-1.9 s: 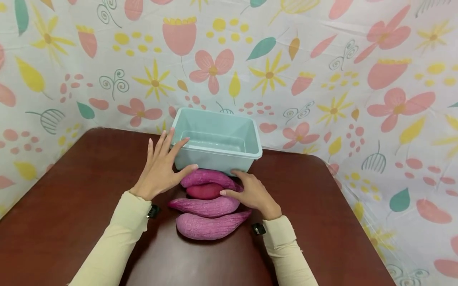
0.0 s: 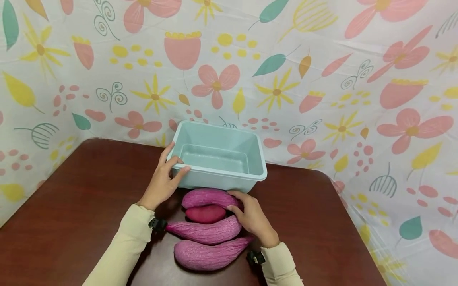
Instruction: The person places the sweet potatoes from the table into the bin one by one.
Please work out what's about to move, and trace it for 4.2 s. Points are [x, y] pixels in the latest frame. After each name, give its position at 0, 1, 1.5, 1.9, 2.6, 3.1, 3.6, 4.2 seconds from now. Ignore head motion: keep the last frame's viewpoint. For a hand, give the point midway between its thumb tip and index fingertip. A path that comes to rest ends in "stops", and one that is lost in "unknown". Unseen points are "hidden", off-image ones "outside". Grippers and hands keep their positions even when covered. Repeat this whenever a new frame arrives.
curved magenta sweet potato: [210, 197] [215, 195] [215, 190] [218, 184] [216, 171] [215, 161] [213, 147] [211, 141]
right hand: [235, 200] [243, 199] [244, 194] [247, 190] [247, 178] [244, 166] [241, 152] [235, 145]

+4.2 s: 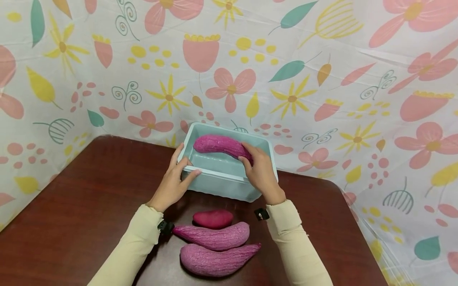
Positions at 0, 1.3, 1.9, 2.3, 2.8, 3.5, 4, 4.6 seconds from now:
curved magenta sweet potato: [224, 145] [231, 170] stops
right hand: [248, 150] [244, 141] [245, 152] [244, 165] [235, 188] [224, 206] [223, 210] [222, 215]

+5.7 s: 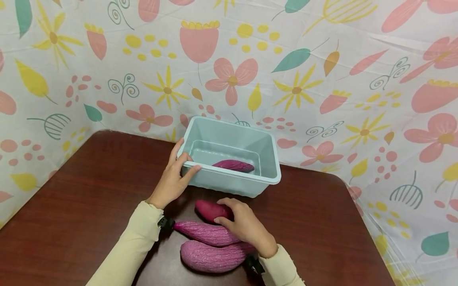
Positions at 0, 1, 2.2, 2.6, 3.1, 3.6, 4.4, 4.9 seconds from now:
small red sweet potato: [213, 211] [219, 199] [218, 173] [216, 162] [211, 150] [196, 159] stops
right hand: [224, 211] [230, 200] [230, 175] [229, 164] [223, 152] [221, 152] [227, 162] [227, 174]

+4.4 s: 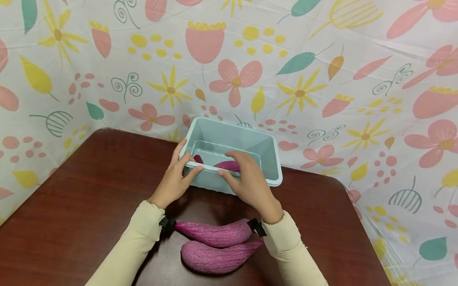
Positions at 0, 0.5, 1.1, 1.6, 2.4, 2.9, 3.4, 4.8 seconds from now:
long pointed purple sweet potato: [217, 235] [217, 235] [217, 235] [217, 235] [217, 235] [215, 234] [214, 234] [228, 206]
right hand: [229, 163] [230, 175] [224, 199] [230, 218] [235, 227] [233, 233] [232, 234] [248, 209]

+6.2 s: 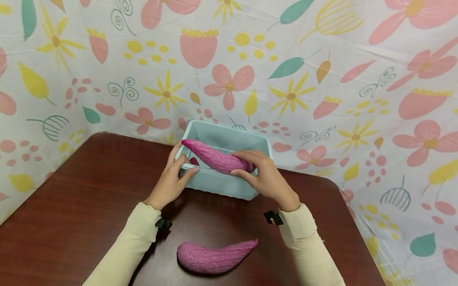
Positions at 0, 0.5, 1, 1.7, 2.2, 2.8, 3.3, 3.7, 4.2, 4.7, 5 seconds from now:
long pointed purple sweet potato: [219, 160] [221, 150] [225, 147] [225, 155] stops
right hand: [239, 165] [238, 155] [241, 151] [247, 148] [251, 161] [252, 178] [243, 195] [231, 213] [217, 237] [205, 254] [203, 259]

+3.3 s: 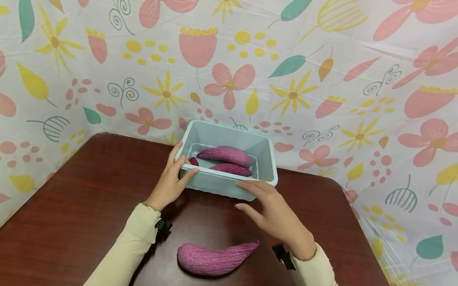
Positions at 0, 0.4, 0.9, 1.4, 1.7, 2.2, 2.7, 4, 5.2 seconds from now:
thick purple sweet potato: [213, 261] [213, 261] [213, 261] [213, 261] [213, 261] [213, 261] [213, 260] [218, 246] [219, 213]
right hand: [243, 196] [231, 214] [217, 239] [204, 257] [203, 261] [203, 263] [203, 262] [210, 250] [213, 218]

